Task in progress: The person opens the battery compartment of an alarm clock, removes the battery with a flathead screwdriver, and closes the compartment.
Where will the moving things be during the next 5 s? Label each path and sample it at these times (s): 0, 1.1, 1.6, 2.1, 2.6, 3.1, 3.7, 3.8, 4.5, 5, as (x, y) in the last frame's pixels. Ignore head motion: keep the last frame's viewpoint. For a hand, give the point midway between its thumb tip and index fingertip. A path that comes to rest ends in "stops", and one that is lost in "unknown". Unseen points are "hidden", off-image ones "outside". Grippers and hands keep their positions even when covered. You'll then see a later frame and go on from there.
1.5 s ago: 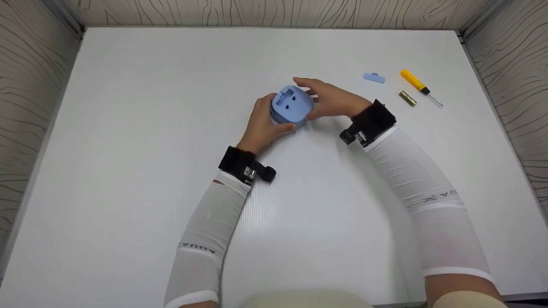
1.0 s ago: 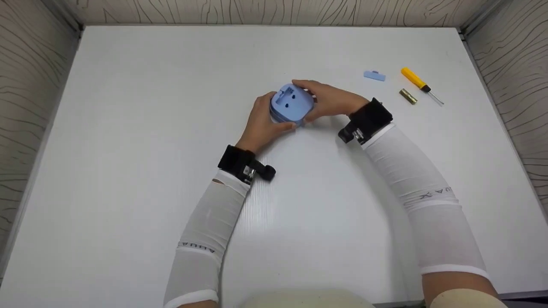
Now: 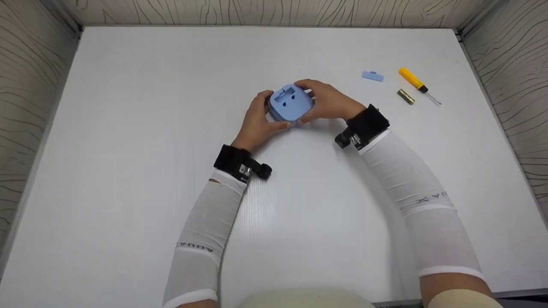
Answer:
right hand: (304, 111) (300, 115) (299, 119) (297, 120) (304, 118) (315, 111) (343, 90) (346, 88) (364, 78) (372, 77)

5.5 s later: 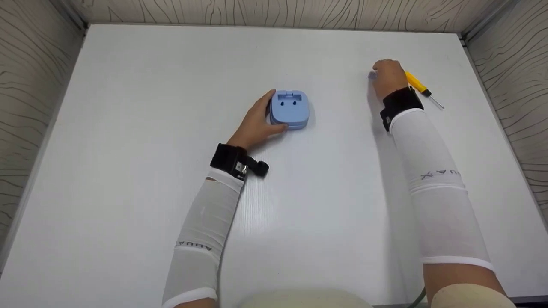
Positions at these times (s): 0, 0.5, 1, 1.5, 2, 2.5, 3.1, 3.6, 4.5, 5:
blue battery cover: (373, 74) (371, 75) (371, 76) (371, 78) (370, 78) (364, 78) (354, 77) (342, 77) (325, 77) (314, 78)
right hand: (382, 80) (381, 81) (381, 82) (380, 82) (379, 81) (371, 82) (363, 81) (351, 82) (332, 81) (320, 82)

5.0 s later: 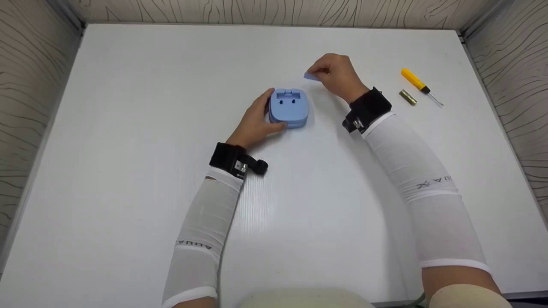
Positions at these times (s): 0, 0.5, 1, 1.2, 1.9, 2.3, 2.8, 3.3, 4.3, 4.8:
blue battery cover: (313, 77) (303, 79) (297, 81) (295, 82) (289, 88) (289, 90) (288, 93) stops
right hand: (319, 81) (307, 82) (301, 85) (299, 86) (292, 91) (291, 93) (290, 96) stops

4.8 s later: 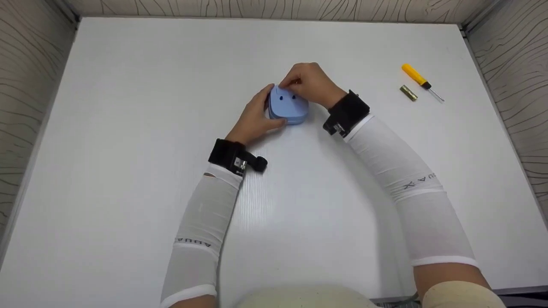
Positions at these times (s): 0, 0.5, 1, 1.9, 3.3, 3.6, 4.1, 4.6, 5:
right hand: (290, 94) (289, 96) (288, 96) (289, 99) (301, 104) (305, 112) stops

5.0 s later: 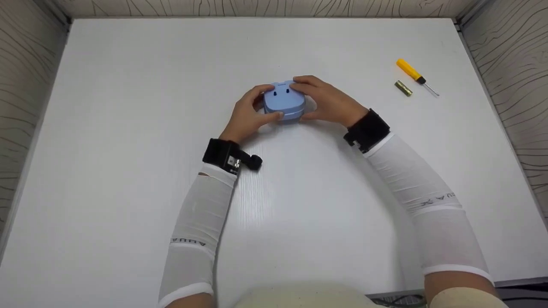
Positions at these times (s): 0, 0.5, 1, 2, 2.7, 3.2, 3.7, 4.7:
blue alarm clock: (284, 100) (286, 100) (285, 97) (280, 85) (280, 85) (280, 87) (279, 90) (277, 96)
left hand: (286, 108) (286, 106) (281, 101) (268, 89) (270, 89) (269, 89) (268, 92) (267, 96)
right hand: (303, 111) (305, 107) (304, 106) (299, 96) (301, 91) (303, 92) (302, 95) (300, 99)

